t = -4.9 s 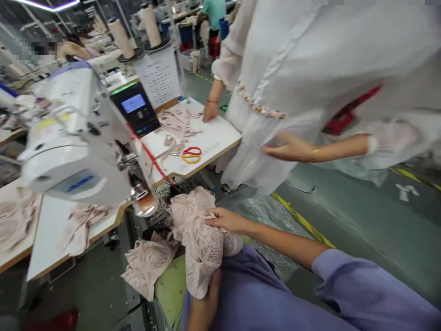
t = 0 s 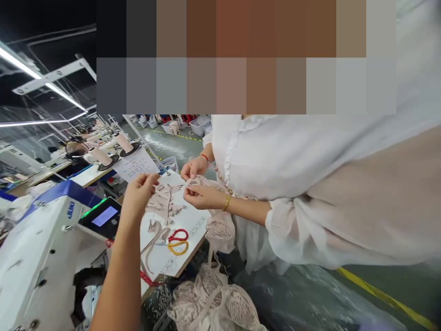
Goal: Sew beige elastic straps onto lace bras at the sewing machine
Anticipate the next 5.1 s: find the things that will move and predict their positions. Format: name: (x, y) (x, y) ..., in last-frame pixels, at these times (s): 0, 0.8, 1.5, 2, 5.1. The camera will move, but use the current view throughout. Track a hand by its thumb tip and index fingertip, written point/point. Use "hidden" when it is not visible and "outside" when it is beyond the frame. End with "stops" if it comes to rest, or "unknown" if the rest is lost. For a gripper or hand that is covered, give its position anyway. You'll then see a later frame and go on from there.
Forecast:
beige lace bra with strap: (218, 221) (224, 220) (227, 217) (227, 216) (182, 223)
beige lace bra: (220, 303) (220, 303) (220, 303) (220, 303) outside
left hand: (154, 176)/(155, 180) (195, 177)/(186, 182) (196, 188)/(190, 189) (195, 187)/(188, 188) unknown

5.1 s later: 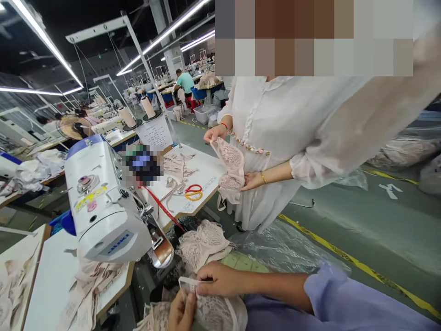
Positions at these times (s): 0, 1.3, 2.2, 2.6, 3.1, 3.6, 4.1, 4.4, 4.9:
beige lace bra: (215, 305) (201, 285) (195, 286) (192, 283) (186, 274) (179, 272) (178, 270) (196, 245) (211, 214)
beige elastic strap: hidden hidden (190, 240) (184, 255) (174, 242) (172, 255) (171, 253) (182, 208) (208, 182)
right hand: (197, 294)/(203, 294) (193, 265)/(188, 262) (186, 249)/(188, 256) (183, 271)/(183, 276) (169, 245)/(171, 256) (159, 233)/(163, 232) (158, 234)/(163, 232) (184, 202)/(185, 204) (208, 181)/(205, 183)

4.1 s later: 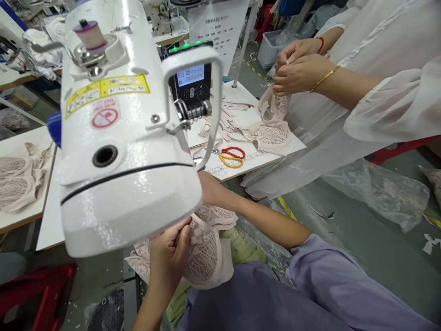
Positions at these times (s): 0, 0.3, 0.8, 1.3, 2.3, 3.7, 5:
beige lace bra: (207, 248) (240, 233) (257, 194) (259, 192) (259, 192) (208, 253) (208, 245)
beige elastic strap: (196, 219) (228, 171) (280, 149) (251, 126) (262, 131) (195, 219) hidden
left hand: (188, 228)/(192, 219) (225, 212)/(225, 201) (243, 151)/(237, 147) (246, 143)/(238, 140) (247, 147)/(239, 144) (191, 233)/(195, 223) (188, 223)/(190, 215)
right hand: (184, 189)/(190, 189) (234, 163)/(228, 165) (292, 147)/(275, 148) unknown

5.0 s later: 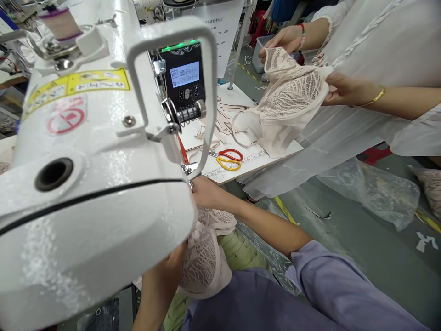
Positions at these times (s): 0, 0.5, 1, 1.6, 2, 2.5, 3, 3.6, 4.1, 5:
beige lace bra: (205, 257) (205, 256) (205, 254) (201, 242) (203, 240) (207, 233) (236, 261) (257, 217) (254, 211) (254, 213)
beige elastic strap: hidden hidden hidden hidden hidden hidden (206, 197) (244, 167) (239, 160) (240, 158)
left hand: (183, 233)/(185, 223) (185, 234)/(186, 222) (183, 233)/(185, 223) (170, 240)/(171, 234) (174, 239)/(174, 231) (187, 241)/(175, 226) (217, 253)/(217, 253) (250, 170)/(245, 165) (237, 156)/(233, 153) (237, 155)/(231, 151)

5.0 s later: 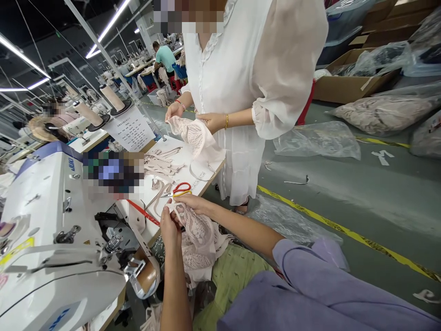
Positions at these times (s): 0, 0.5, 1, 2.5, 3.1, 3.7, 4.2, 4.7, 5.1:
beige lace bra: (200, 239) (200, 244) (205, 252) (162, 294) (165, 282) (167, 278) (167, 275) (164, 279) (165, 288)
beige elastic strap: (172, 204) (175, 209) (182, 219) hidden hidden hidden hidden hidden hidden
left hand: (167, 205)/(170, 199) (169, 208)/(172, 202) (178, 218)/(183, 212) (143, 302)/(146, 287) (163, 294)/(150, 278) (163, 294)/(151, 277) (162, 293)/(151, 276) (152, 302)/(133, 292) (146, 298)/(144, 292)
right hand: (172, 200)/(175, 206) (174, 214)/(184, 217) (184, 226)/(193, 230) (136, 262)/(140, 260) (138, 259)/(141, 257) (140, 257)/(139, 257) (140, 257)/(139, 256) (141, 253)/(142, 249) (149, 274)/(152, 263)

